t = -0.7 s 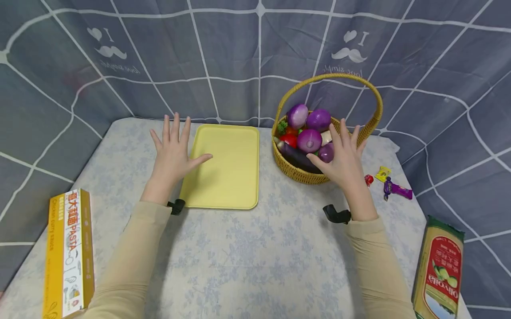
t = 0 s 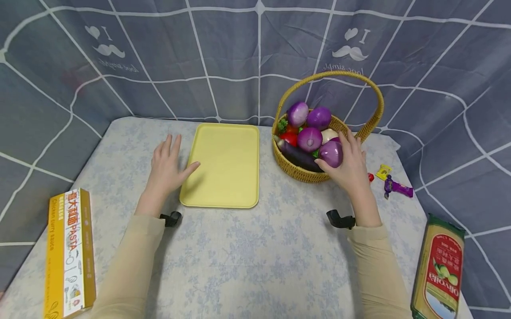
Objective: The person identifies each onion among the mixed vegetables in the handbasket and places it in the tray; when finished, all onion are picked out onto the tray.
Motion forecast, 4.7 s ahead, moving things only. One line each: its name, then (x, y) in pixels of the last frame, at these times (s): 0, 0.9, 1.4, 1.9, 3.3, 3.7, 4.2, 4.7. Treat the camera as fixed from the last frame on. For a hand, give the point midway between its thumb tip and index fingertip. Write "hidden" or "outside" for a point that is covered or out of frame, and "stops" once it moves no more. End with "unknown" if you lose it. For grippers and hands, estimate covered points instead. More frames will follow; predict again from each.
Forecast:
light purple onion: (331, 154) (333, 154) (331, 154) (315, 149) (227, 144) stops
left hand: (185, 148) (184, 169) (186, 173) (189, 177) stops
right hand: (326, 146) (332, 151) (329, 151) (314, 146) (227, 139) (226, 139) (228, 139) (239, 137)

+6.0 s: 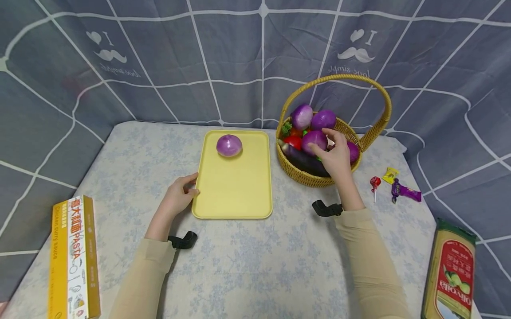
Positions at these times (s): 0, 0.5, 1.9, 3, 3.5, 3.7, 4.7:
purple onion with pale top: (315, 143) (315, 143) (281, 140) (227, 164) (222, 165) stops
right hand: (314, 137) (313, 137) (281, 137) (225, 160) (224, 162) (223, 161) (260, 156)

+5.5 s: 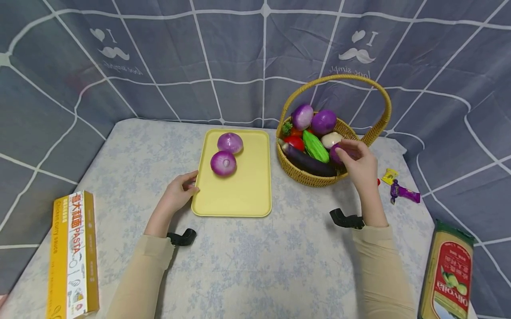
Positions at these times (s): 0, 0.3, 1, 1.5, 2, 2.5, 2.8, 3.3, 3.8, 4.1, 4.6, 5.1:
dark purple onion: (340, 154) (343, 153) (341, 153) (341, 154) (338, 152) (305, 153) (277, 153) (247, 156) (250, 153) (250, 149) (248, 147) (252, 145)
right hand: (336, 144) (342, 145) (339, 149) (339, 150) (339, 147) (307, 147) (278, 148) (247, 150) (251, 147) (252, 144) (250, 140) (258, 131)

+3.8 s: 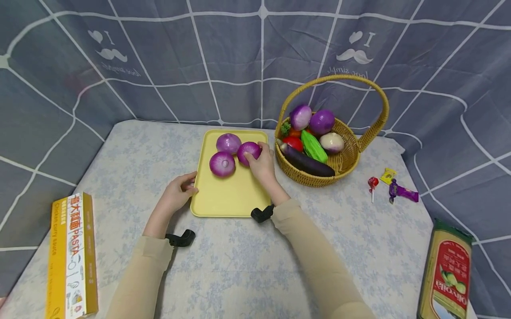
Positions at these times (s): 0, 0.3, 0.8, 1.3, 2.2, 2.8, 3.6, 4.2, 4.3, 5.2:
white onion: (331, 143) (331, 143) (331, 143) (331, 143) (331, 143) (330, 141) (330, 139) (321, 136) (316, 137) (258, 160)
right hand: (250, 147) (251, 144) (249, 141) (256, 132) (335, 133) (333, 137) (333, 137) (322, 136) (316, 137) (257, 159)

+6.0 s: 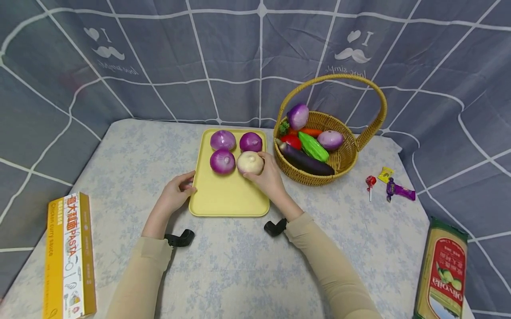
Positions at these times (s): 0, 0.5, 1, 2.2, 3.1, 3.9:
right hand: (249, 163) (249, 165) (255, 154) (333, 135) stops

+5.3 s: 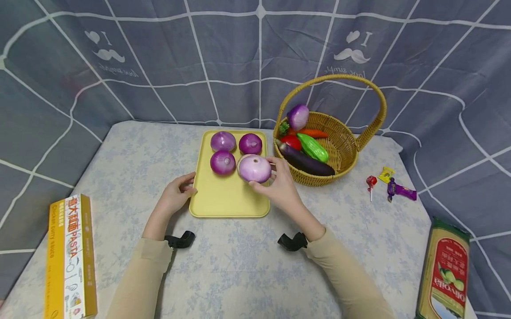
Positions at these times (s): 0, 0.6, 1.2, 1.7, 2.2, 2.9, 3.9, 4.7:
violet and white onion: (255, 168) (227, 186) stops
right hand: (255, 170) (226, 187) (222, 187) (222, 185) (233, 172) (294, 124) (302, 113) (298, 117)

